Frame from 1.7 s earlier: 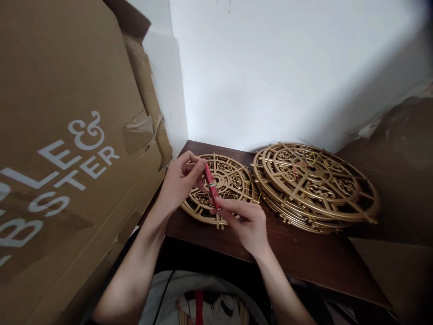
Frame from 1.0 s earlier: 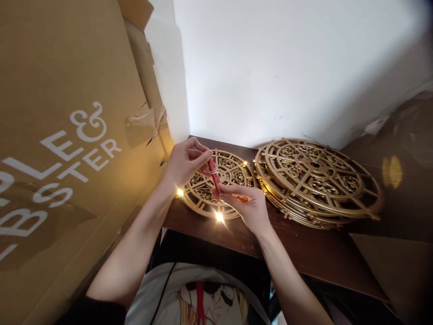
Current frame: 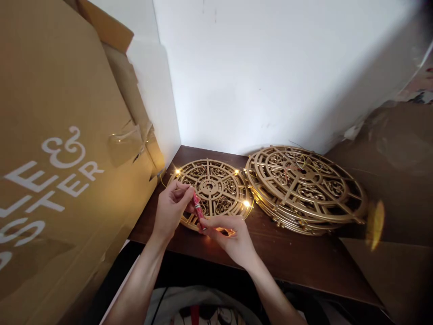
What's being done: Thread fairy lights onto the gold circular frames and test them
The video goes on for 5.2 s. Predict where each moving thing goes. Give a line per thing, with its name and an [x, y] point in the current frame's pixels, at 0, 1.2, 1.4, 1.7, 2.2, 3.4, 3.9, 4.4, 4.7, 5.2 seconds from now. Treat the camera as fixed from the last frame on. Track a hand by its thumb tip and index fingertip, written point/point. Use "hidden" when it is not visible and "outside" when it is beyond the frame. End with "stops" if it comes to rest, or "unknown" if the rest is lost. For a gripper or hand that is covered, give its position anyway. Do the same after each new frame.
red battery stick (two cells joined): [198, 209] [210, 201] [209, 200] [202, 201] [216, 196] [225, 188] [227, 188] [226, 186] [227, 185] [220, 193]
left hand: [198, 189]/[190, 193] [209, 187]/[210, 186] [209, 188]/[208, 184] [198, 179]/[205, 184] [203, 183]/[207, 182] [195, 183]/[201, 179] [201, 183]/[204, 182] [192, 174]/[197, 170] [202, 175]/[209, 167] [196, 176]/[202, 168]
right hand: [203, 230]/[198, 222] [215, 221]/[210, 214] [215, 222]/[207, 216] [214, 222]/[204, 218] [234, 211]/[231, 200] [243, 204]/[240, 193] [245, 206]/[243, 195] [242, 202]/[238, 192] [241, 201]/[238, 190] [234, 208]/[230, 199]

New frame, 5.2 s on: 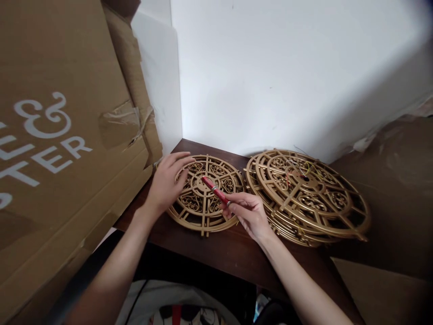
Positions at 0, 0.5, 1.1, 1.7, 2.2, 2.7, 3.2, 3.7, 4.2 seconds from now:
red battery stick (two cells joined): [215, 190] [208, 196] [209, 196] [210, 196] [211, 200] [207, 197] [217, 187] stops
left hand: [192, 169]/[199, 162] [207, 173]/[208, 178] [199, 165]/[200, 171] [205, 171]/[208, 174] [217, 173]/[220, 175] [205, 153]/[200, 147] [197, 150]/[198, 145] [204, 172]/[209, 166] [205, 174]/[208, 168]
right hand: [228, 207]/[225, 198] [221, 215]/[218, 206] [220, 213]/[217, 205] [219, 213]/[216, 203] [218, 214]/[214, 204] [218, 217]/[214, 207] [228, 210]/[226, 201] stops

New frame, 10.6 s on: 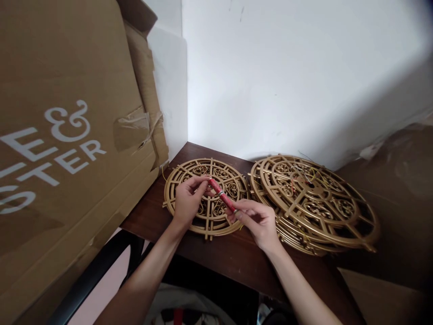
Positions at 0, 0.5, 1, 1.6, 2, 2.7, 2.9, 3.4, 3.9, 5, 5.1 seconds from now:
right hand: [236, 214]/[232, 206] [243, 212]/[241, 204] [238, 213]/[236, 206] [237, 214]/[234, 207] [237, 213]/[234, 206] [232, 211]/[229, 203] [233, 206]/[231, 199] [232, 207]/[233, 204] [231, 208]/[231, 197] [227, 216]/[223, 205] [228, 215]/[224, 204]

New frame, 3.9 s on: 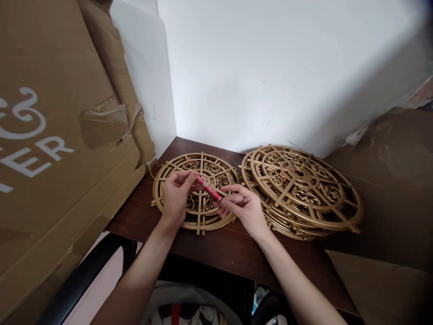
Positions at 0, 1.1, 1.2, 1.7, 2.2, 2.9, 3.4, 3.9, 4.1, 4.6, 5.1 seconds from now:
red battery stick (two cells joined): [206, 186] [207, 193] [207, 193] [210, 190] [206, 194] stops
right hand: [221, 203]/[221, 192] [217, 211]/[213, 200] [217, 210]/[214, 199] [218, 210]/[216, 197] [215, 213]/[213, 202] [214, 212]/[212, 202] [213, 213]/[211, 203] stops

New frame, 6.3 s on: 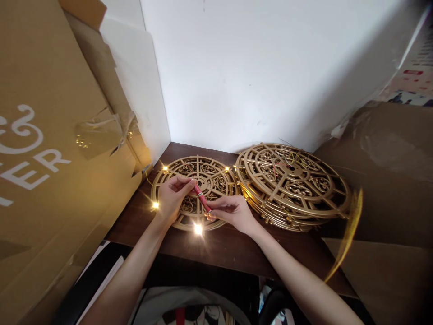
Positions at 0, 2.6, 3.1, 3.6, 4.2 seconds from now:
red battery stick (two cells joined): [202, 197] [173, 182] [176, 187] [176, 189] [158, 192]
left hand: [197, 182]/[193, 183] [161, 176]/[164, 169] [161, 171]/[166, 168] [163, 173]/[166, 165] [145, 172]/[152, 163]

